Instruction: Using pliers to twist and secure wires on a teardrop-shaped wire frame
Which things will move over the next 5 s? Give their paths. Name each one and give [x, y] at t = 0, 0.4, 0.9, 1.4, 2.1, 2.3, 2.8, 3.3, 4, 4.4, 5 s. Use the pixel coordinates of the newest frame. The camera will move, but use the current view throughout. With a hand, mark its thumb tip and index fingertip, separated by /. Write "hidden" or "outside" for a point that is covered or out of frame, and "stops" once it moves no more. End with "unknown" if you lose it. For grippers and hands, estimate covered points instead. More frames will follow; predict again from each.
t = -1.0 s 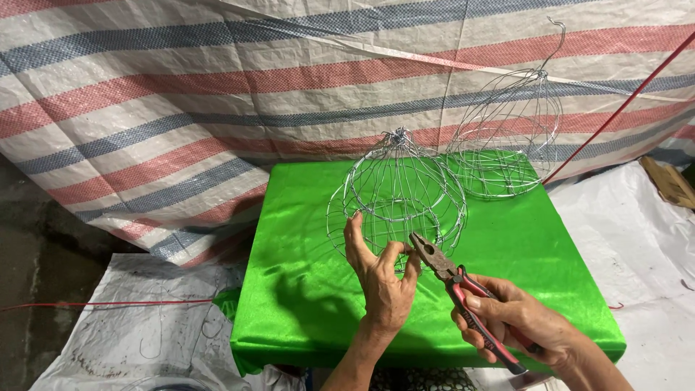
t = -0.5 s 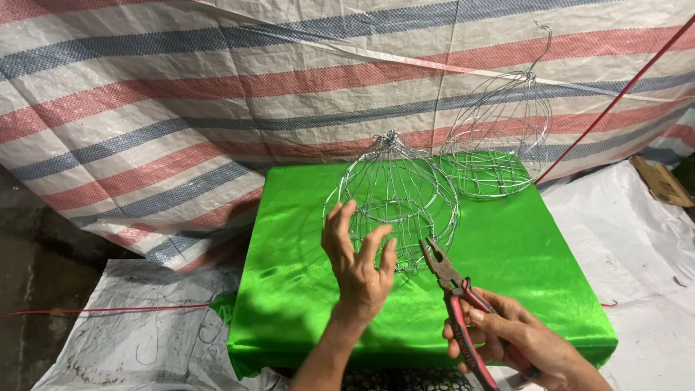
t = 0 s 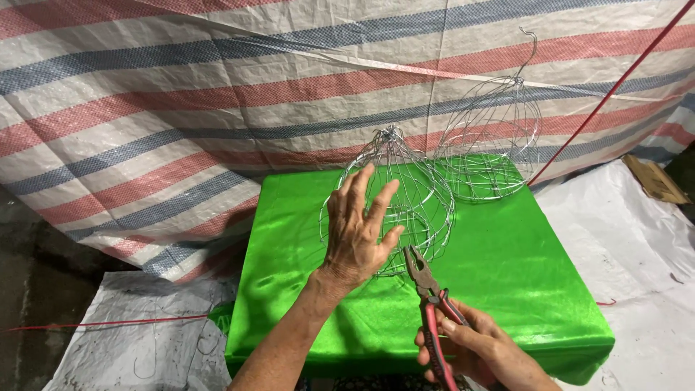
red-handled pliers: [433, 301] [420, 297] [426, 291] [428, 290] [423, 284] [422, 284] [421, 283] [423, 282] [459, 283] [456, 280] [452, 273]
left hand: [399, 225]/[395, 180] [412, 227]/[382, 181] [410, 219]/[392, 217] [410, 221]/[389, 226] [409, 221]/[387, 229] [411, 221]/[388, 228] [412, 221]/[388, 226] [411, 221]/[387, 225] [417, 214]/[384, 197] [409, 210]/[416, 197] [417, 207]/[419, 199]
right hand: [447, 323]/[427, 313] [423, 317]/[410, 305] [419, 317]/[416, 301] [425, 310]/[418, 303] [420, 306]/[413, 297] [420, 307]/[413, 292] [415, 307]/[414, 294] [420, 303]/[415, 298] [459, 307]/[449, 302] [458, 305]/[447, 301] [454, 295]/[443, 287]

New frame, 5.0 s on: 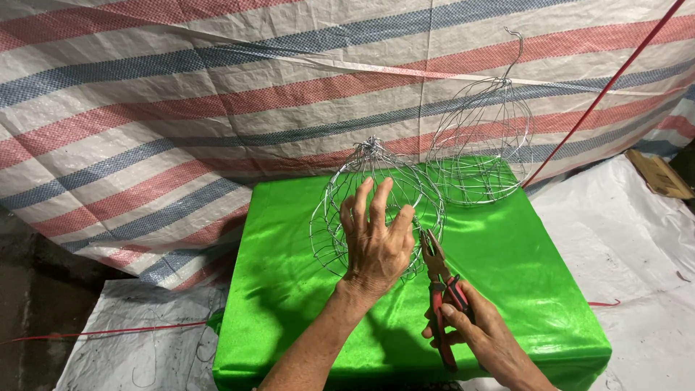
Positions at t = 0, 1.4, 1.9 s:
red-handled pliers: [443, 285] [476, 199] [459, 191]
left hand: [405, 218]/[406, 210] [369, 222]/[353, 212] [346, 211]/[342, 222]
right hand: [445, 308]/[435, 299] [470, 216]/[472, 208] [453, 206]/[450, 200]

